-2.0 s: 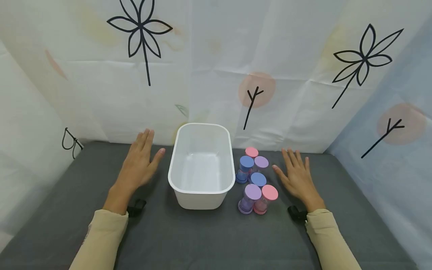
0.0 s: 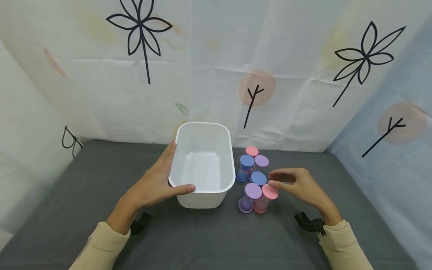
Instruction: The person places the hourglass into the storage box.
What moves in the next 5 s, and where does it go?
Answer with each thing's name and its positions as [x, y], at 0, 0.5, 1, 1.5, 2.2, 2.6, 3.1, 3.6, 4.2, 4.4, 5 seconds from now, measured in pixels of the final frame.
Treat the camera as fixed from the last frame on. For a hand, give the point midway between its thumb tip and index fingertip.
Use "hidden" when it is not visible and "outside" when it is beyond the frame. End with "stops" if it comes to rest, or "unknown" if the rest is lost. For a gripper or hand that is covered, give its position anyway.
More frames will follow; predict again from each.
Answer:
pink hourglass: [265, 199] [265, 199] [265, 199] [267, 198] [282, 185] [290, 178] [281, 154] [246, 139] [207, 133] [198, 132] [189, 137]
right hand: [270, 181] [266, 190] [266, 196] [267, 197] [286, 182] [295, 173] [285, 147] [247, 130] [202, 123] [193, 122] [183, 128]

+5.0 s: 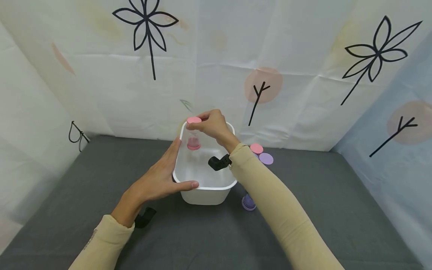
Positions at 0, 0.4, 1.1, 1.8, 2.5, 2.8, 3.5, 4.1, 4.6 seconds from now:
pink hourglass: [194, 134] [197, 139] [198, 142] [194, 146] stops
right hand: [188, 125] [190, 131] [191, 134] [188, 139] [189, 140] [189, 141] [191, 143] [192, 132] [196, 123]

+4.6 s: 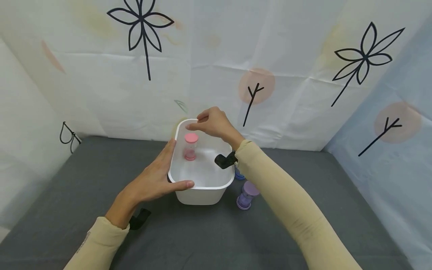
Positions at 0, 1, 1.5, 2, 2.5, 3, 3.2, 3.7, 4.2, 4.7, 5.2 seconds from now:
blue hourglass: hidden [256, 179] [256, 179] [256, 179] [256, 179] [257, 179] [257, 179] [257, 179] [263, 179] [274, 170] [271, 167]
right hand: [191, 123] [245, 148] [265, 161] [262, 172] [258, 176] [257, 177] [257, 178] [254, 180] [263, 176] [276, 163] [272, 159]

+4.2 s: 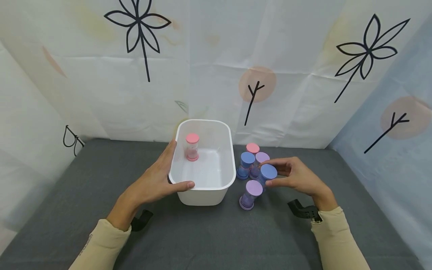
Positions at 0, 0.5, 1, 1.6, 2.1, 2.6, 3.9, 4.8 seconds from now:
blue hourglass: [264, 178] [275, 169] [271, 167] [261, 172] [259, 171] [246, 159] [190, 141] [195, 153]
right hand: [264, 176] [277, 162] [273, 159] [261, 164] [259, 163] [239, 151] [178, 131] [181, 147]

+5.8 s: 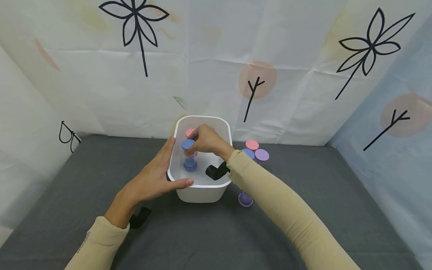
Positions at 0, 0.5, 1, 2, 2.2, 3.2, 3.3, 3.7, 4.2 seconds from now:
right hand: [185, 148] [185, 149] [185, 150] [188, 150] [189, 144] [231, 145] [236, 147] [249, 161] [252, 172]

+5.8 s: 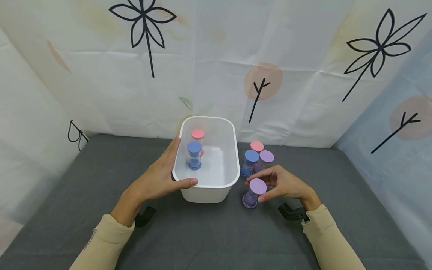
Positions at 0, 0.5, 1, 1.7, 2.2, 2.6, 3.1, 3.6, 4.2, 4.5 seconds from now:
purple hourglass: [254, 194] [254, 193] [258, 186] [265, 176] [264, 164] [245, 150] [218, 149] [205, 158] [207, 164] [204, 165]
right hand: [253, 192] [253, 193] [257, 183] [264, 169] [262, 156] [239, 142] [208, 141] [191, 153] [192, 162] [191, 164]

